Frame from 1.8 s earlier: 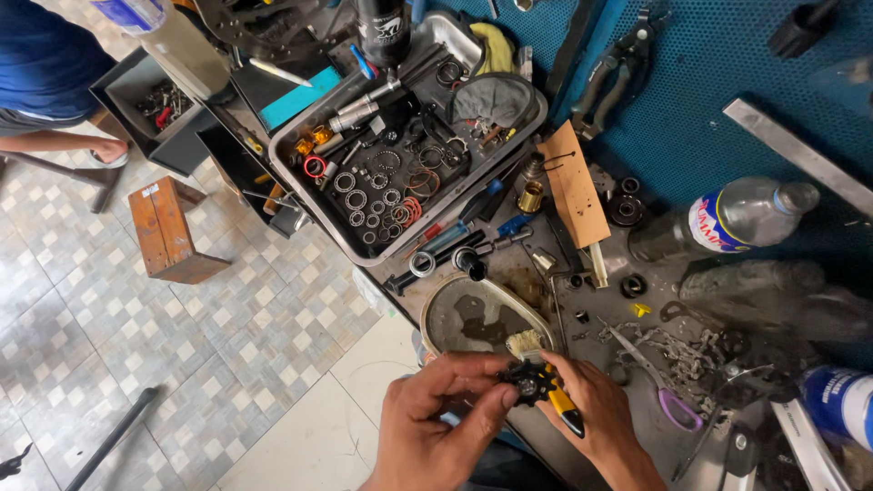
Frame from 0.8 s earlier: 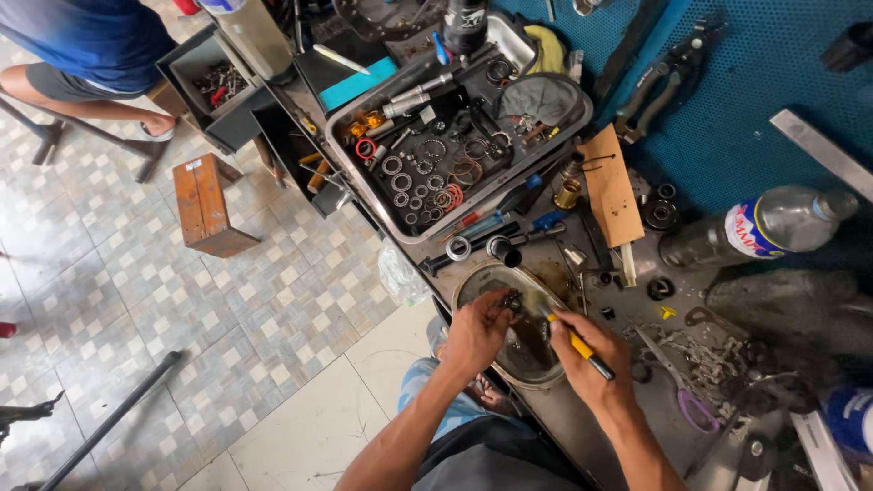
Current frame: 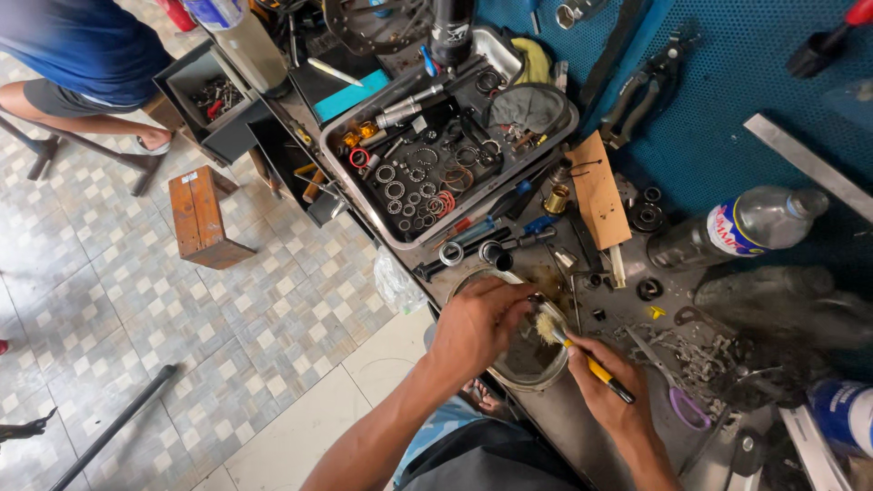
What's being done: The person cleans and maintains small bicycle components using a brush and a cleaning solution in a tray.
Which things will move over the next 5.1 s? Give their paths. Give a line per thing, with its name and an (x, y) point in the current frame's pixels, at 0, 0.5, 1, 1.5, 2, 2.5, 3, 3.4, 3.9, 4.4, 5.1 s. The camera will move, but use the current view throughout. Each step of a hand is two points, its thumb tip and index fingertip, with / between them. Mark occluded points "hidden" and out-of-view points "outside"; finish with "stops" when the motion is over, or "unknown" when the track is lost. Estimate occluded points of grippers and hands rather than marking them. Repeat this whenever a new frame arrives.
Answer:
yellow-handled cleaning brush: (589, 360) (584, 373) (583, 369) (579, 370) (572, 363) (570, 367) (570, 366) (574, 352) (564, 346) (569, 344) (571, 344)
left hand: (518, 311)/(526, 291) (519, 327)/(524, 312) (428, 121)/(426, 118) (438, 125)/(432, 116) (509, 358)/(514, 297) (476, 331)/(490, 318) (492, 321)/(502, 311) (497, 315)/(502, 294) (504, 318)/(508, 296) (499, 317)/(510, 301) (504, 314)/(510, 293)
right hand: (571, 352)/(571, 335) (570, 362)/(569, 346) (566, 361)/(568, 345) (564, 363)/(564, 347) (559, 359)/(558, 338) (556, 365)/(558, 346) (555, 364)/(559, 345) (558, 349)/(563, 336) (546, 336)/(546, 320) (554, 339)/(555, 326) (555, 336)/(552, 323)

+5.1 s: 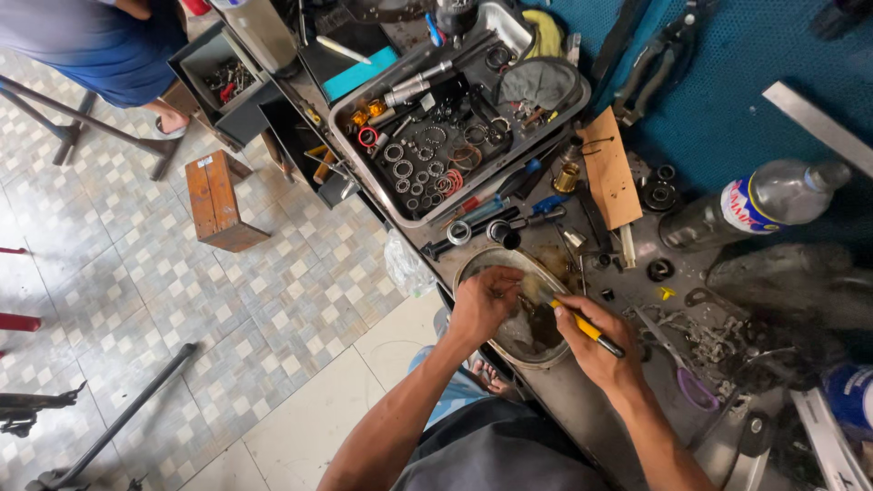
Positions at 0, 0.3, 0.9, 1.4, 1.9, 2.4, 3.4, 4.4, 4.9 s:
yellow-handled cleaning brush: (578, 321) (588, 326) (591, 334) (587, 331) (576, 337) (588, 321) (593, 320) (590, 328) (592, 342)
left hand: (512, 290)/(518, 270) (523, 286)/(528, 275) (444, 123)/(444, 121) (508, 288)/(510, 272) (477, 304)/(491, 291) (517, 298)/(522, 287) (516, 282)/(522, 285) (519, 289)/(522, 282) (528, 295)/(524, 288)
right hand: (562, 312)/(560, 300) (573, 320)/(574, 305) (575, 324)/(578, 312) (573, 324)/(575, 310) (563, 332)/(567, 318) (570, 316)/(571, 304) (576, 314)/(574, 296) (572, 317)/(572, 300) (571, 329)/(576, 313)

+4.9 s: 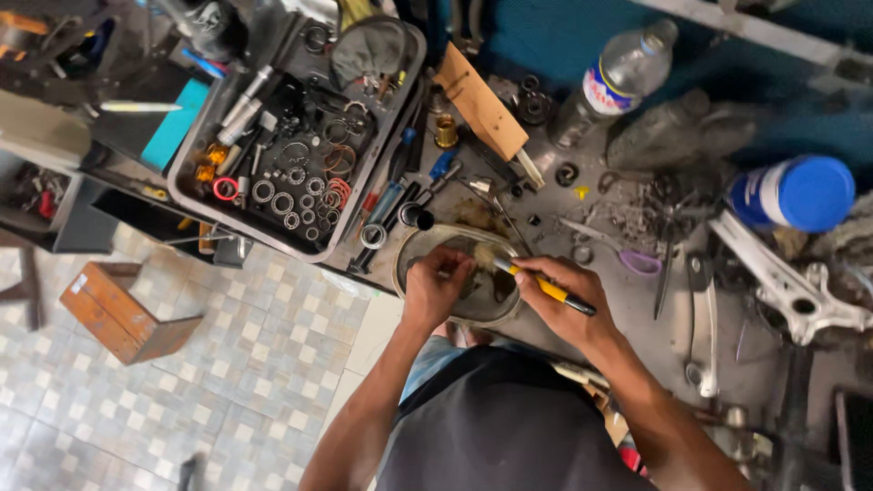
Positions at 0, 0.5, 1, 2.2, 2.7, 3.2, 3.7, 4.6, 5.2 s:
yellow-handled cleaning brush: (542, 284) (520, 307) (521, 300) (517, 305) (518, 302) (529, 300) (518, 303) (517, 304) (509, 306)
left hand: (467, 265)/(461, 260) (460, 274)/(463, 264) (452, 267)/(455, 258) (336, 203)/(335, 188) (329, 186)/(319, 187) (439, 291)/(458, 276) (430, 286)/(435, 279) (428, 298)/(432, 296) (424, 294)/(442, 276)
right hand: (518, 282)/(516, 263) (502, 300)/(505, 280) (502, 291)/(504, 274) (500, 301)/(506, 281) (498, 299)/(504, 280) (514, 299)/(520, 279) (506, 306)/(512, 285) (502, 306)/(507, 287) (495, 310)/(500, 290)

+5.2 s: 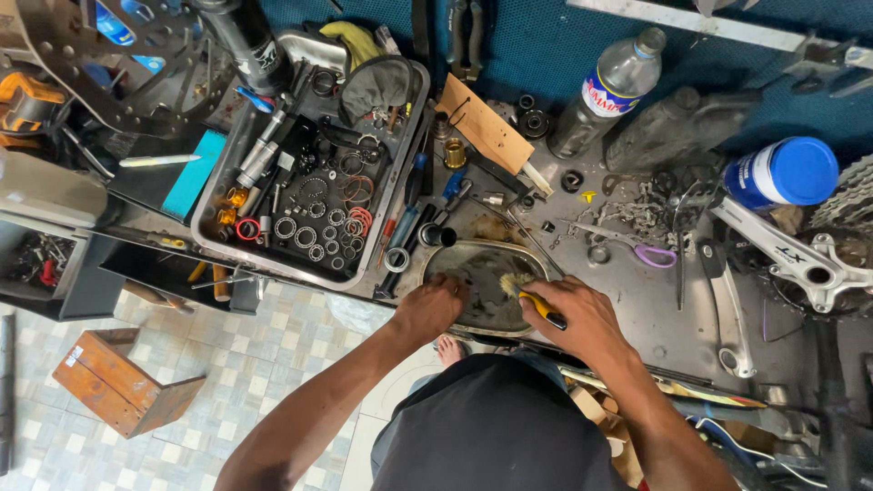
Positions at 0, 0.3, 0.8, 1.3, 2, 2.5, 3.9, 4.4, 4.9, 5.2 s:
yellow-handled cleaning brush: (536, 303) (537, 303) (551, 286) (540, 293) (551, 299) (552, 296) (538, 298) (536, 299) (543, 288) (539, 298)
left hand: (443, 307)/(458, 288) (454, 296)/(462, 282) (479, 276)/(475, 246) (476, 276)/(471, 244) (497, 292)/(496, 276) (283, 192)/(284, 186) (437, 326)/(445, 307) (439, 312)/(443, 310) (476, 277)/(475, 250) (475, 277)/(477, 250)
right hand: (524, 308)/(524, 289) (526, 308)/(527, 291) (526, 284)/(520, 273) (519, 291)/(516, 274) (536, 296)/(538, 280) (536, 294)/(539, 276) (525, 300)/(526, 283) (524, 302)/(526, 283) (524, 285)/(519, 270) (520, 292)/(519, 272)

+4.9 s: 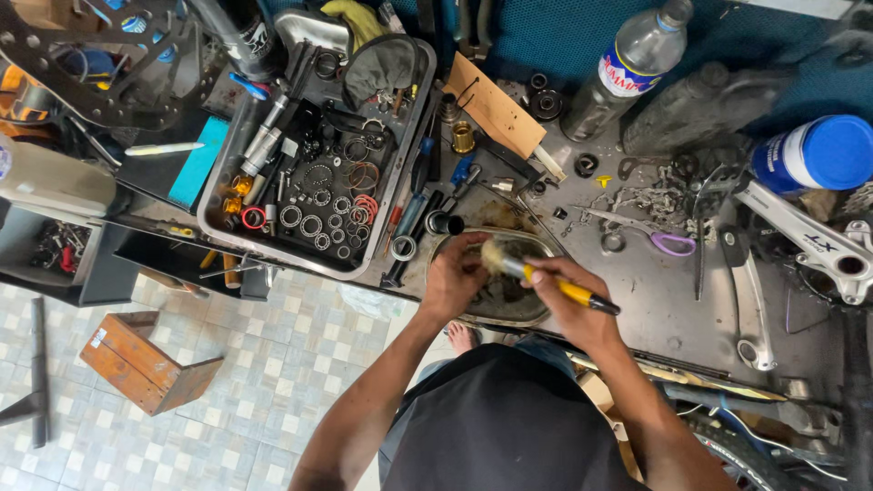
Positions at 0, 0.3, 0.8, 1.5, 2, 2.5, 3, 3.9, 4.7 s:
left hand: (484, 268)/(483, 240) (482, 267)/(484, 239) (478, 268)/(487, 248) (476, 267)/(475, 234) (492, 285)/(500, 270) (315, 169)/(312, 162) (370, 217)/(371, 198) (450, 326)/(458, 313) (480, 273)/(482, 239)
right hand: (531, 278)/(527, 262) (528, 285)/(527, 264) (540, 282)/(541, 265) (522, 287)/(521, 266) (544, 291)/(547, 273) (549, 289)/(552, 270) (548, 287)/(552, 269) (540, 293)/(544, 275) (528, 281)/(529, 262)

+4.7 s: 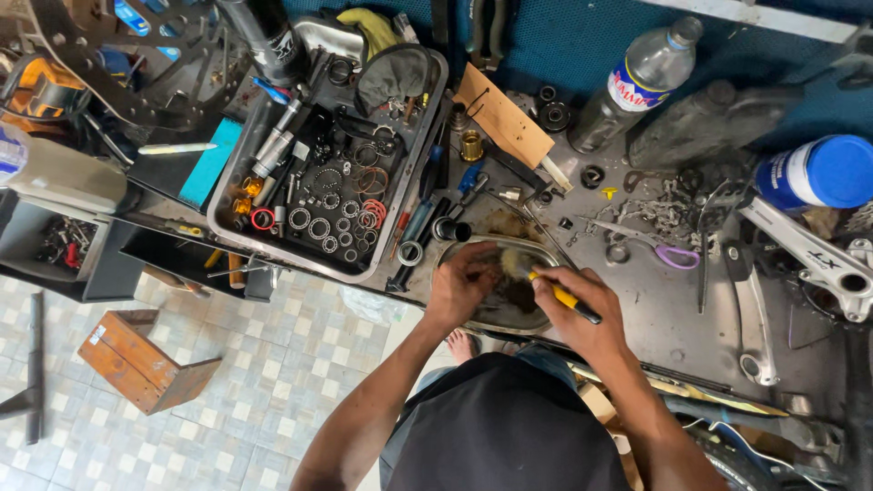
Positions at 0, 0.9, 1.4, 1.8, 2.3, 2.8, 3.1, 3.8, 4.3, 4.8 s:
yellow-handled cleaning brush: (555, 289) (561, 300) (561, 300) (559, 294) (575, 298) (564, 303) (563, 298) stops
left hand: (488, 277)/(491, 243) (495, 268)/(500, 250) (493, 274)/(502, 265) (498, 281)/(501, 246) (498, 278)/(502, 263) (449, 241)/(451, 232) (335, 175)/(332, 171) (503, 322)/(500, 277) (477, 337)/(475, 270) (462, 325)/(463, 304)
right hand: (536, 287)/(537, 268) (544, 297)/(546, 277) (550, 303)/(553, 286) (541, 296)/(542, 278) (559, 296)/(562, 278) (548, 298)/(553, 283) (548, 296)/(551, 280) (552, 291)/(556, 274) (549, 294)/(551, 274) (553, 296)/(557, 279)

